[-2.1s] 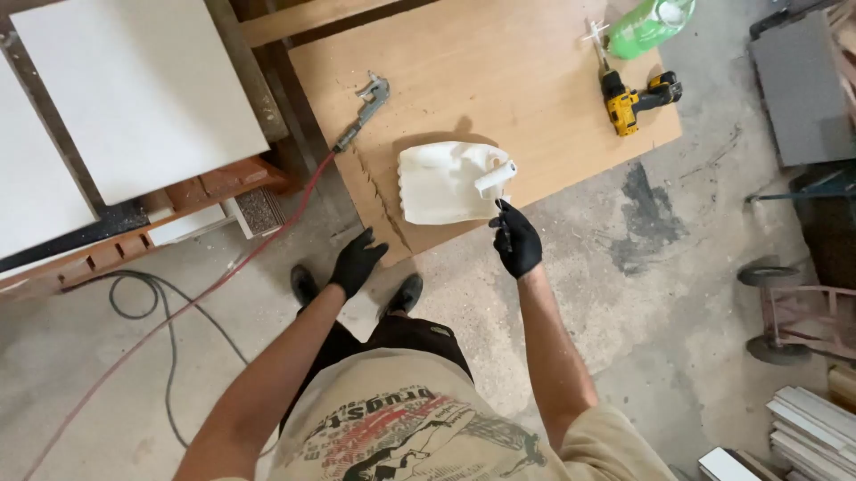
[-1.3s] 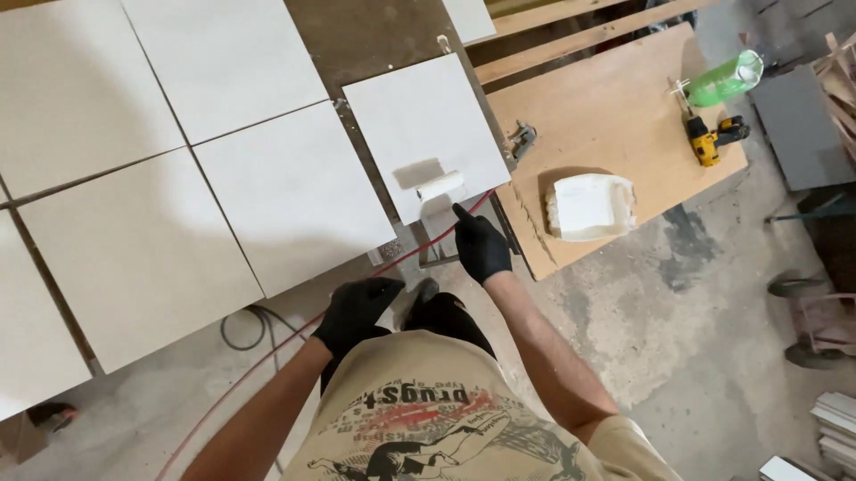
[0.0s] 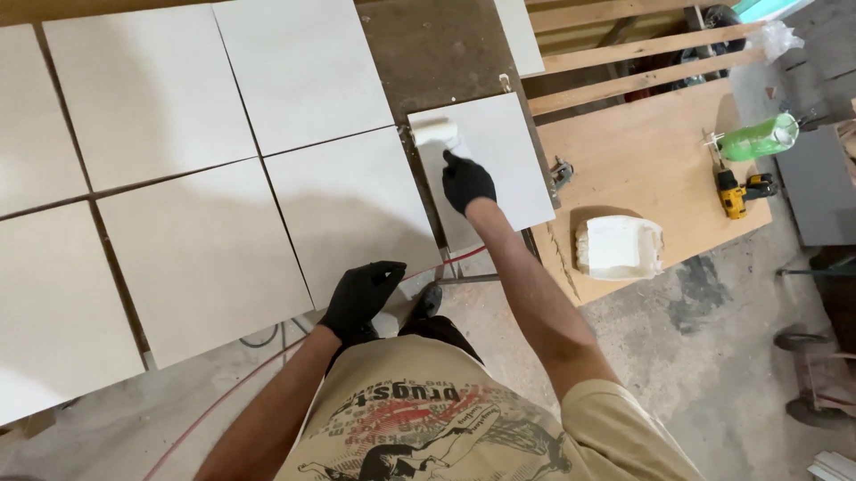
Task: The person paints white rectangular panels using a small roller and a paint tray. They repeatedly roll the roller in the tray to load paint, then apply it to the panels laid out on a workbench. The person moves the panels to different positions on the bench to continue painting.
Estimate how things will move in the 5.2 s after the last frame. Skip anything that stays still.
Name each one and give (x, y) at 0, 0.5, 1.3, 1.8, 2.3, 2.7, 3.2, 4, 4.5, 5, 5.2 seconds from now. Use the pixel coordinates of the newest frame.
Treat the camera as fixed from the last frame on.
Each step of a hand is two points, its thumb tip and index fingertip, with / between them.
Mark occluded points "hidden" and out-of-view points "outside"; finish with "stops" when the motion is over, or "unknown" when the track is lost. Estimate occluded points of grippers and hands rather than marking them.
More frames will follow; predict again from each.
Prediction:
small white paint roller: (435, 134) (432, 124) (447, 116) (426, 124) (468, 114) (501, 104) (528, 140) (523, 130) (529, 183) (547, 218) (500, 224)
left hand: (401, 271)/(402, 266) (390, 272)/(389, 270) (392, 266)/(391, 266) (405, 260)/(402, 260) (441, 303)/(439, 253) (431, 279)/(431, 254) (375, 261)/(383, 257) (399, 263)/(408, 260) (433, 267)/(430, 265) (407, 293)/(421, 270) (421, 286)/(428, 269)
right hand: (446, 169)/(445, 152) (445, 158)/(445, 141) (474, 110)/(479, 105) (454, 116)/(458, 112) (507, 98)/(495, 104) (532, 95)/(530, 101) (543, 173)/(541, 160) (535, 130)/(538, 166) (539, 217)/(542, 210) (578, 226)/(578, 215) (534, 224)/(524, 219)

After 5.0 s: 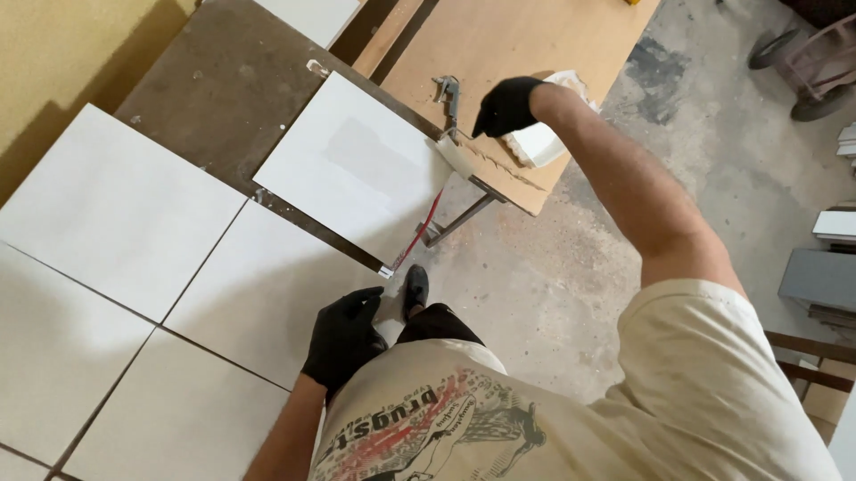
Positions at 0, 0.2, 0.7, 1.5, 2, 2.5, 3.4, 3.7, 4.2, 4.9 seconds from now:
small white paint roller: (455, 158) (417, 198) (405, 225) (396, 240) (391, 246) (438, 186) (381, 227) (289, 158) (402, 244) (335, 206)
left hand: (378, 330)/(373, 302) (382, 319)/(378, 297) (370, 307)/(374, 298) (357, 335)/(361, 314) (360, 318)/(361, 312) (364, 323)/(371, 313) (356, 308)/(353, 305) (349, 326)/(346, 315) (351, 320)/(351, 313) (347, 327)/(348, 319)
right hand: (486, 145)/(480, 133) (445, 176)/(434, 176) (428, 204)/(423, 202) (418, 221)/(421, 206) (414, 221)/(414, 213) (467, 160)/(460, 160) (418, 256)/(406, 242) (325, 180)/(317, 169) (440, 274)/(428, 260) (370, 235)/(363, 221)

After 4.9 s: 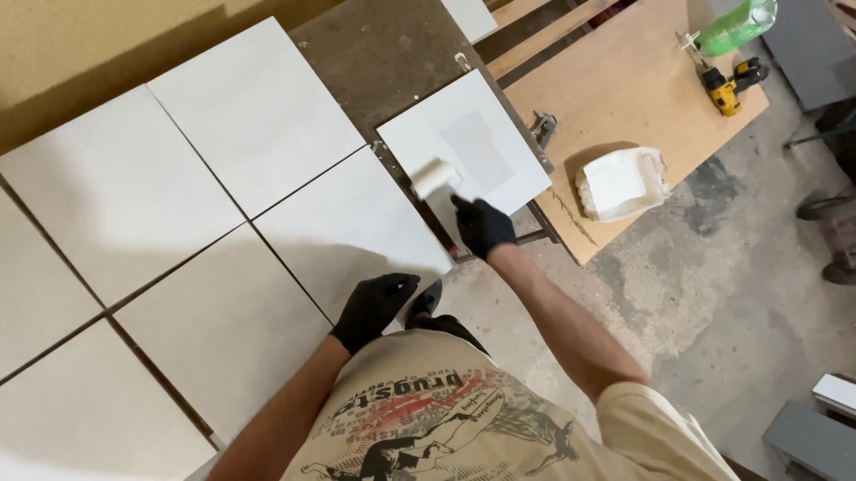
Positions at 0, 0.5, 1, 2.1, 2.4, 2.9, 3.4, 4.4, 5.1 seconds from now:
small white paint roller: (433, 179) (455, 169) (475, 199) (514, 212) (481, 147) (506, 196) (473, 119) (463, 89) (507, 138)
left hand: (414, 284)/(413, 279) (415, 273)/(413, 270) (420, 274)/(417, 273) (440, 271)/(437, 267) (435, 268)/(430, 268) (433, 268)/(427, 264) (432, 266)/(429, 265) (437, 267)/(432, 265) (439, 263)/(437, 262)
right hand: (454, 215)/(450, 202) (476, 206)/(472, 193) (497, 234)/(491, 220) (537, 246)/(533, 231) (501, 182)/(497, 169) (527, 232)/(528, 225) (490, 154)/(488, 142) (483, 121)/(479, 112) (526, 170)/(521, 157)

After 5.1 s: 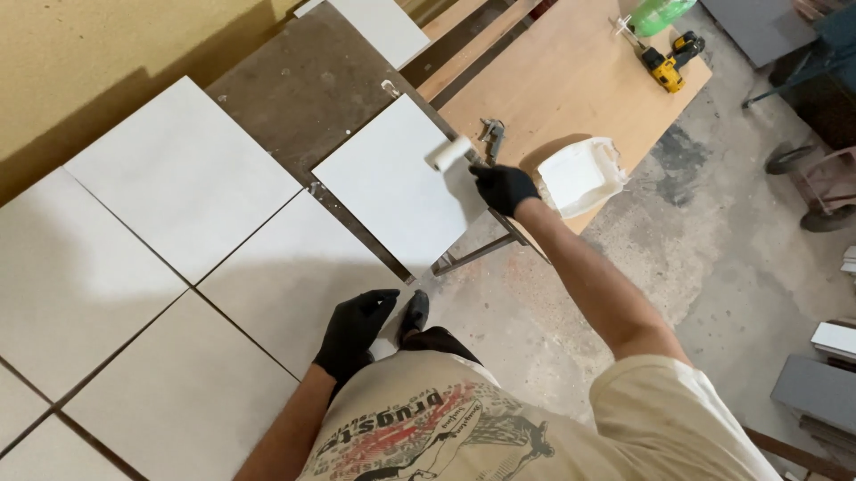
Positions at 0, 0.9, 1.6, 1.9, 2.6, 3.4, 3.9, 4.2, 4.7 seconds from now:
small white paint roller: (452, 154) (487, 232) (370, 125) (449, 209) (366, 166) (430, 261) (326, 159) (398, 231) (502, 201)
left hand: (395, 298)/(395, 295) (408, 301)/(406, 297) (380, 318)/(379, 315) (386, 320)/(384, 308) (379, 319)/(378, 314) (385, 315)/(386, 308) (364, 339)/(363, 323) (374, 335)/(374, 318) (400, 308)/(397, 305)
right hand: (477, 182)/(470, 170) (522, 267)/(512, 249) (397, 153)/(394, 139) (480, 243)/(472, 227) (393, 196)/(391, 185) (463, 294)/(453, 279) (352, 189)/(354, 183) (426, 266)/(420, 252) (527, 235)/(520, 219)

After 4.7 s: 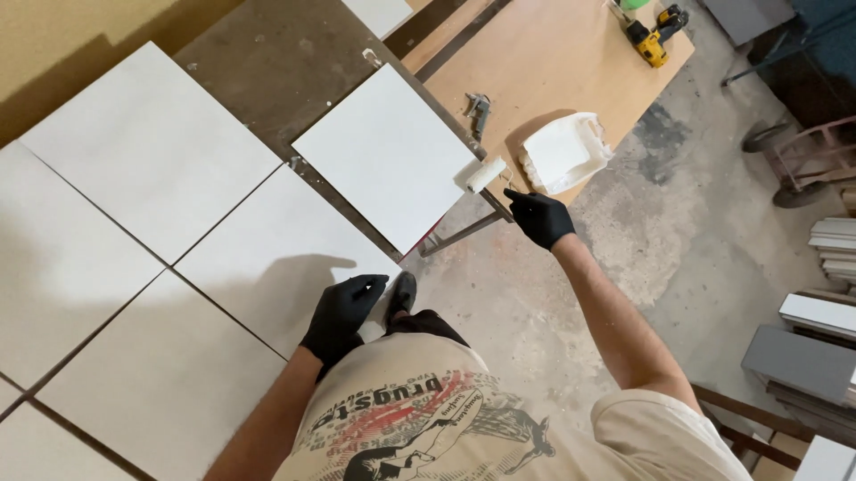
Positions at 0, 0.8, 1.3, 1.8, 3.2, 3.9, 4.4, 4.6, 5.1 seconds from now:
small white paint roller: (487, 174) (455, 44) (461, 39) (445, 44) outside (463, 1) (458, 5) (463, 2) outside
white rectangular panel: (388, 156) (388, 156) (400, 161) (397, 156) (434, 66) (436, 63) (435, 64) (440, 60) (446, 65)
grey air gun with red hose: (479, 112) (479, 112) (479, 112) (479, 112) (479, 112) (479, 112) (493, 127) (506, 138) (513, 136)
left hand: (385, 282)/(381, 279) (362, 262)/(349, 244) (362, 187)/(338, 193) (352, 179)/(335, 196) (400, 87)/(380, 110) (413, 94)/(396, 105) (490, 148)/(488, 146) (501, 157)/(497, 152) (504, 165)/(491, 152)
right hand: (512, 209)/(505, 192) (446, 103)/(449, 91) (464, 92)/(446, 88) (450, 89)/(433, 89) (473, 26)/(458, 28) (467, 37)/(453, 33) (465, 39)/(450, 37) (467, 39)/(455, 34) (554, 30)/(543, 20)

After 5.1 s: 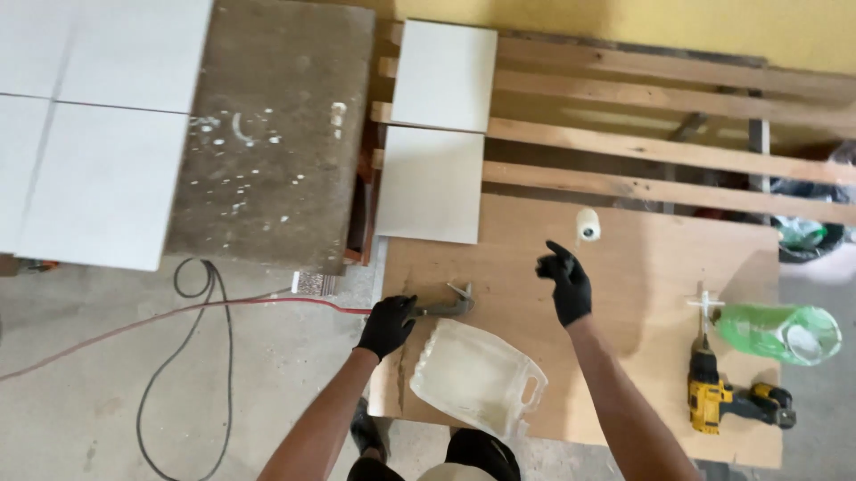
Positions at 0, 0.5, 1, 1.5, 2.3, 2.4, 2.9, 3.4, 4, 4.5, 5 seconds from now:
small white paint roller: (587, 224) (348, 336) (197, 328) (227, 265) (267, 355) (312, 355) (388, 314) (236, 260) (261, 191) (267, 138) (269, 141)
white rectangular panel: (102, 184) (102, 184) (102, 184) (102, 184) (154, 230) (195, 232) (278, 211) (257, 209) stops
left hand: (414, 320)/(418, 298) (238, 476)/outside outside (38, 318)/(65, 313) (61, 303)/(82, 311) (95, 305)/(118, 313) (205, 284)/(217, 290) (178, 166)/(185, 161) (172, 152)/(167, 157) (160, 148)/(154, 157) (160, 150)/(155, 156)
right hand: (550, 260)/(551, 243) (320, 381)/(316, 361) (173, 370)/(176, 357) (185, 284)/(201, 271) (234, 316)/(254, 306) (278, 327)/(293, 312) (338, 297)/(355, 294) (225, 314)/(237, 288) (247, 235)/(265, 220) (263, 178)/(276, 164) (264, 180)/(279, 168)

